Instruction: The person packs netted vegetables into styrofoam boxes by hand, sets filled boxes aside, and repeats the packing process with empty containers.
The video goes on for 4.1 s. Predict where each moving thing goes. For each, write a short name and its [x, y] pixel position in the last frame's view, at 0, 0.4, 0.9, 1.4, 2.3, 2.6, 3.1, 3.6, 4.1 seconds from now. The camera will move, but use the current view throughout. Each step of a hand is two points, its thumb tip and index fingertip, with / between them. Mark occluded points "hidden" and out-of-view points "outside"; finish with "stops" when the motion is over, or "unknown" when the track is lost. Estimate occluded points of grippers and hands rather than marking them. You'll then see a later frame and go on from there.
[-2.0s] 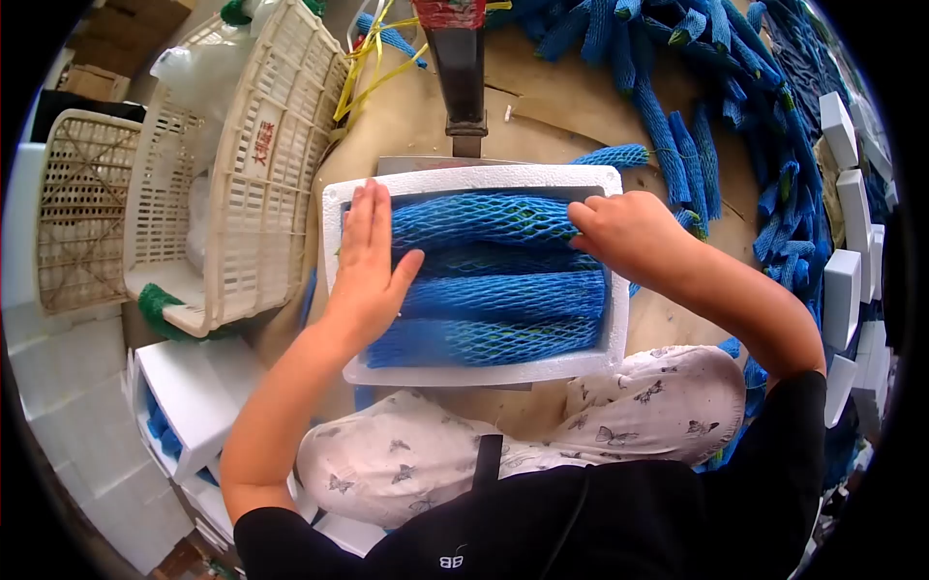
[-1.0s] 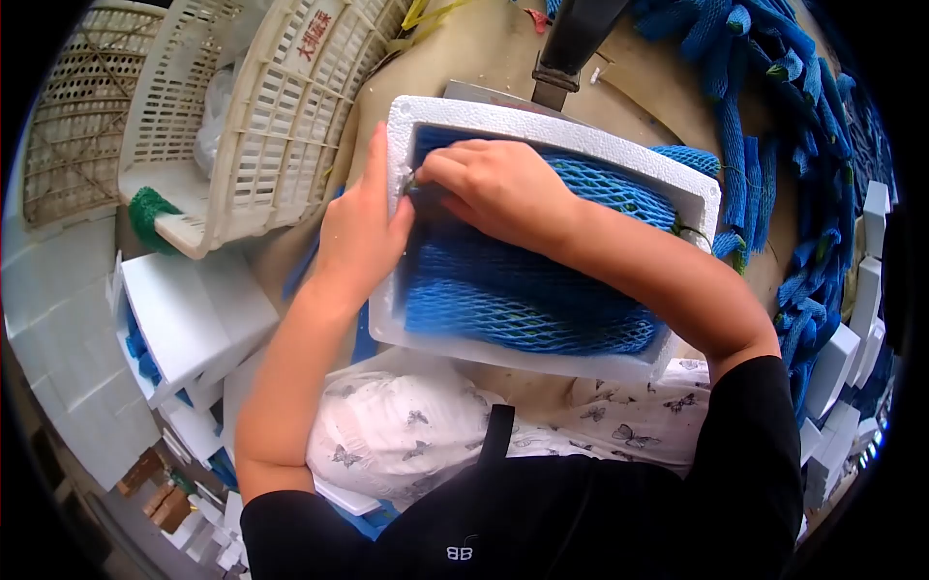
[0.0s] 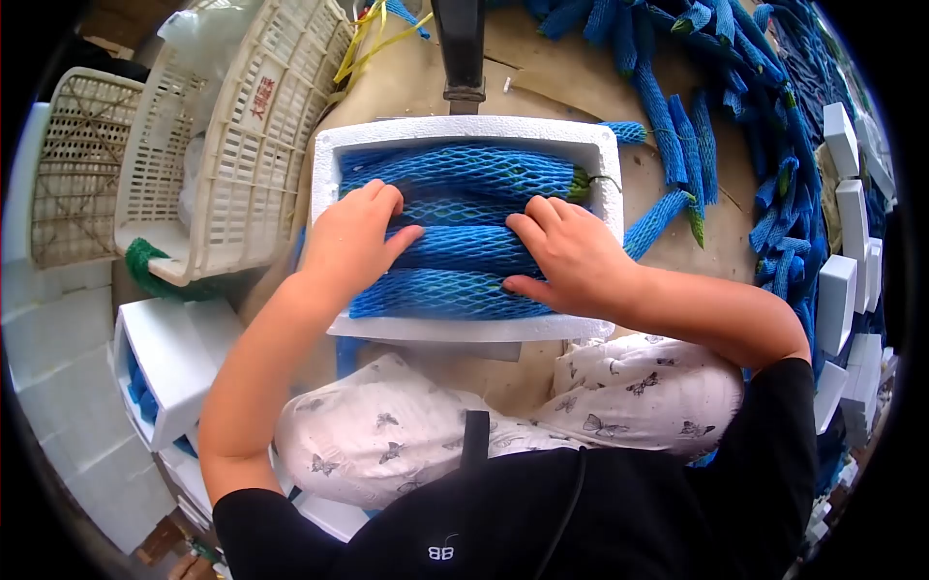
gourd in blue foam net: [447, 294] [497, 293] [447, 299] [634, 218] [490, 280] [491, 298] [504, 289] [492, 247] [493, 253]
gourd in blue foam net: [462, 246] [473, 252] [448, 248] [448, 248] [483, 244] [495, 243] [495, 190] [499, 286] [497, 297]
left hand: [408, 227]/[394, 214] [439, 306]/[440, 279] [421, 329]/[416, 273] [365, 269]/[298, 107] [398, 321]/[432, 256] [429, 329]/[459, 273] [425, 327]/[448, 269] [404, 253]/[446, 225] [429, 296]/[458, 224]
right hand: [513, 277]/[518, 223] [556, 254]/[546, 237] [481, 320]/[463, 283] [681, 240]/[617, 106] [568, 202]/[536, 145] [565, 273]/[535, 231] [546, 234]/[536, 164] [567, 316]/[543, 264] [548, 316]/[542, 283]

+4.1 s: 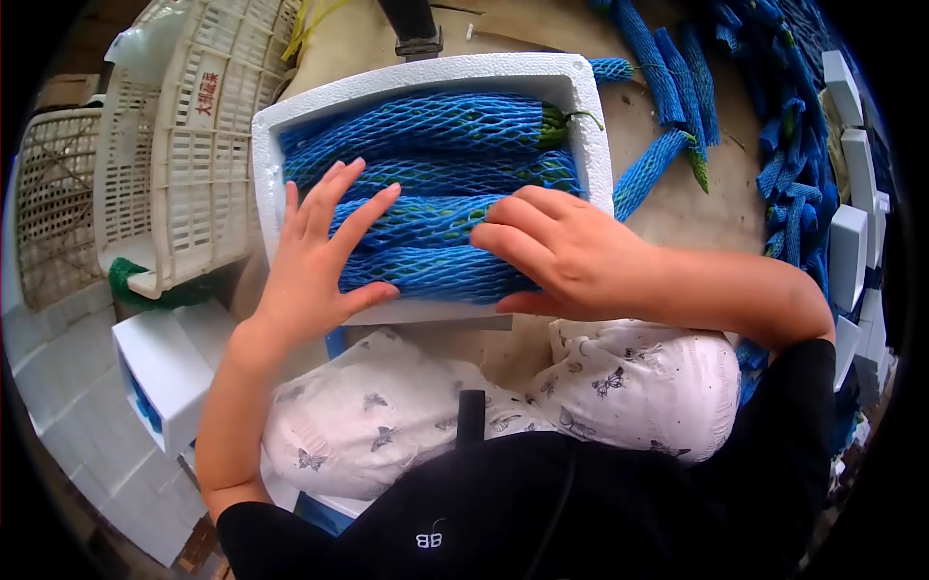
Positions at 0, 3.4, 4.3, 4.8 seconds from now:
stack of white styrofoam boxes: hidden [799, 525] [789, 324] [821, 328]
white styrofoam box: hidden hidden [751, 367] [768, 351]
left hand: [376, 277]/[391, 192] [713, 221]/[713, 210] [821, 255]/[812, 233] [795, 281]/[814, 245]

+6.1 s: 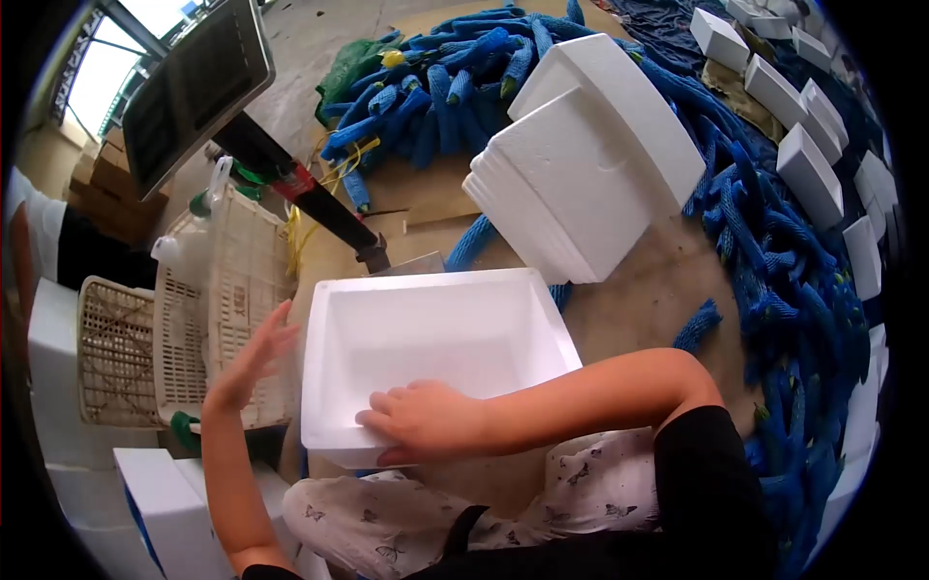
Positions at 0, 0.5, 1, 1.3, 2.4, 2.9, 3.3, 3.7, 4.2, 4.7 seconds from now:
stack of white styrofoam boxes: [588, 159] [544, 138] [531, 98] [581, 109] [278, 122] [278, 122] [278, 122] [278, 122] hidden hidden
white styrofoam box: [436, 360] [439, 392] [423, 328] [423, 328] [384, 394] [386, 386] [373, 380] stops
gourd in blue foam net: hidden hidden hidden hidden [525, 178] [571, 180] [469, 215] [347, 381] [339, 380] [326, 337]
gourd in blue foam net: hidden hidden hidden hidden [567, 195] [617, 181] [565, 135] [381, 334] [384, 344] [376, 278]
clear plastic ice pack: hidden hidden hidden hidden hidden hidden hidden [231, 361] [208, 318] [372, 414]
left hand: [280, 334]/[292, 312] [315, 388]/[309, 349] [418, 226]/[393, 160] [481, 182]/[475, 108] [295, 408]/[284, 359] [297, 406]/[292, 362] [205, 363]/[185, 336] [243, 363]/[228, 360] [215, 332]/[213, 329] [381, 427]/[379, 395]
right hand: [396, 455]/[384, 415] [630, 154]/[648, 102] [639, 118]/[637, 115] [654, 162]/[653, 176] [555, 222]/[554, 188] [599, 204]/[602, 170] [567, 249]/[545, 195] [374, 402]/[354, 366] [370, 397]/[363, 361] [374, 341]/[357, 305]

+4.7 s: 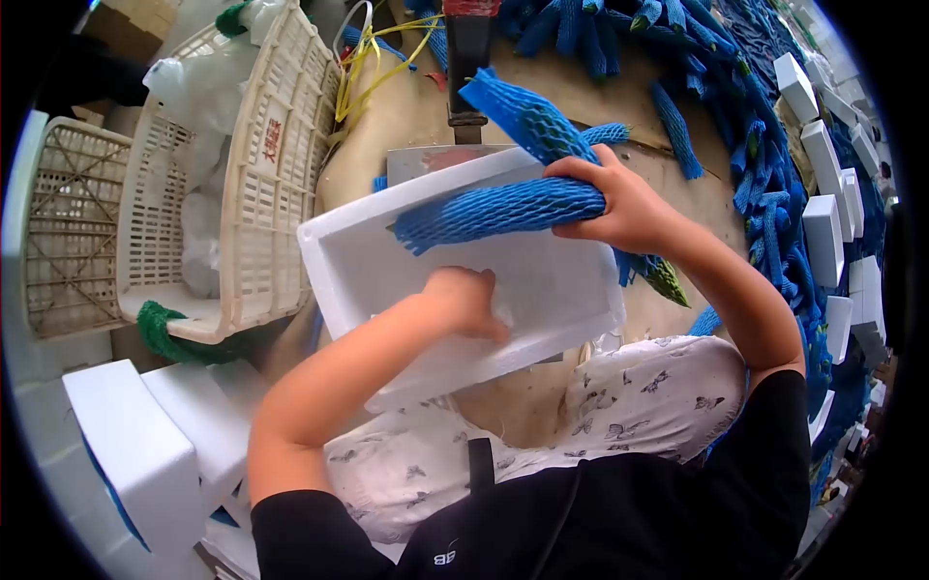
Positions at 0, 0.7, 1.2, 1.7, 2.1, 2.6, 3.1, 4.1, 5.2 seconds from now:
gourd in blue foam net: [501, 212] [513, 145] [450, 270] [464, 260] [485, 260] [499, 239] [475, 259] hidden hidden
gourd in blue foam net: [563, 157] [462, 232] [464, 225] [464, 225] [464, 225] [464, 225] [464, 225] hidden hidden
gourd in blue foam net: [604, 135] [604, 135] [604, 135] [604, 135] [580, 147] [670, 145] [483, 319] [475, 334] [483, 341]
pair of gourds in blue foam nets: hidden hidden hidden hidden hidden hidden hidden [672, 126] [500, 277]
left hand: [493, 339]/[481, 294] [429, 278]/[422, 244] [397, 278]/[391, 260] [411, 289]/[412, 279] [433, 277]/[464, 242] [441, 257]/[465, 223] [438, 348]/[431, 317] [460, 348]/[458, 311] [436, 270]/[425, 235]
right hand: [562, 233]/[547, 181] [595, 208]/[547, 146] [427, 284]/[394, 273] [532, 277]/[538, 269] [599, 144]/[590, 116] [642, 170]/[668, 135] [541, 313]/[516, 286] [655, 172]/[666, 151] [526, 294]/[465, 253]

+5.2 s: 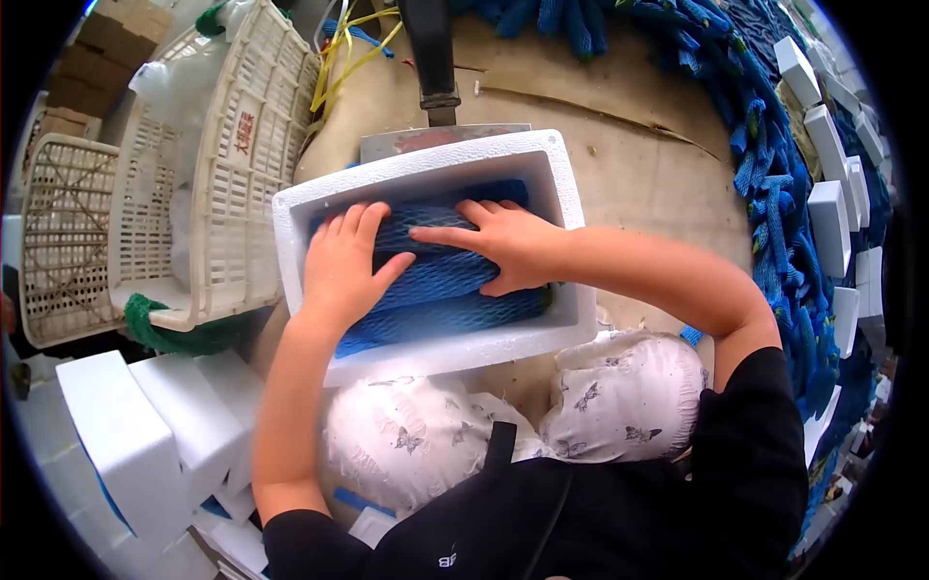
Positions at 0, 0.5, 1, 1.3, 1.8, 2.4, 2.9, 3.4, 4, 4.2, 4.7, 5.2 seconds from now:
white styrofoam box: [436, 258] [436, 258] [465, 265] [476, 279] [475, 268] [444, 274] [444, 274] [444, 274] [442, 203] [458, 207] [442, 245] [449, 222]
pair of gourds in blue foam nets: [433, 254] [473, 221] [513, 255] [523, 274] [555, 242] [466, 275] [466, 275] [466, 275] hidden hidden hidden hidden
gourd in blue foam net: [732, 285] [732, 285] [732, 285] [708, 314] [703, 224] [427, 225] [438, 224] [446, 221] hidden hidden hidden hidden
gourd in blue foam net: hidden hidden hidden hidden hidden hidden hidden hidden hidden hidden [581, 21] [641, 121]
left hand: [395, 254]/[382, 217] [425, 245]/[405, 220] [428, 234]/[412, 207] [444, 248]/[440, 224] [452, 269]/[464, 230] [441, 288]/[439, 268] [415, 248]/[410, 230] [405, 235]/[401, 216] [501, 244]/[524, 195] [507, 264]/[524, 219] [501, 289]/[487, 260] [503, 275]/[502, 233]
right hand: [498, 280]/[425, 236] [521, 273]/[506, 259] [722, 276]/[731, 275] [665, 354]/[689, 359] [689, 255]/[712, 224] [428, 252]/[414, 222] [487, 252]/[476, 241] [525, 238]/[512, 217] [524, 119]/[516, 63] [544, 105]/[540, 59] [561, 34]/[591, 2] [640, 161]/[650, 118]

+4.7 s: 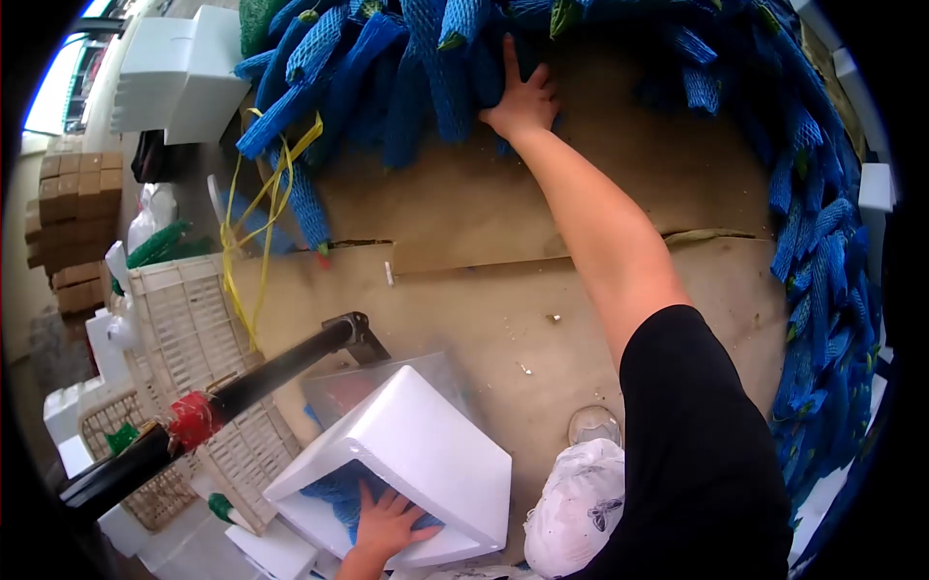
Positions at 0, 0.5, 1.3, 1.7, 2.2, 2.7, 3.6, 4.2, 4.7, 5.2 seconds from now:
gourd in blue foam net: [501, 87] [610, 304] [341, 525] [338, 526] [318, 534] [318, 534] [318, 503] [337, 472] [342, 489] [344, 473]
gourd in blue foam net: hidden [581, 287] [445, 490] [423, 505] [392, 512] [369, 498] [384, 495] stops
pair of gourds in blue foam nets: [424, 80] [424, 80] [424, 80] [424, 80] [424, 80] [424, 80] [424, 80] [424, 80] [424, 80] [460, 233]
left hand: [436, 529]/[425, 504] [436, 521]/[429, 492] [381, 557]/[360, 539] [345, 552]/[354, 547] [306, 543]/[327, 541] [340, 545]/[310, 535] outside [329, 496]/[301, 494] [327, 501]/[287, 471] [331, 493]/[293, 473]
right hand: [481, 113]/[508, 37] [607, 359]/[633, 271] [391, 530]/[343, 495] [378, 522]/[339, 498] [394, 565]/[347, 543] [362, 556]/[331, 533] [356, 512]/[303, 509] [366, 397]/[322, 400] [430, 132]/[381, 135] [486, 256]/[428, 215]

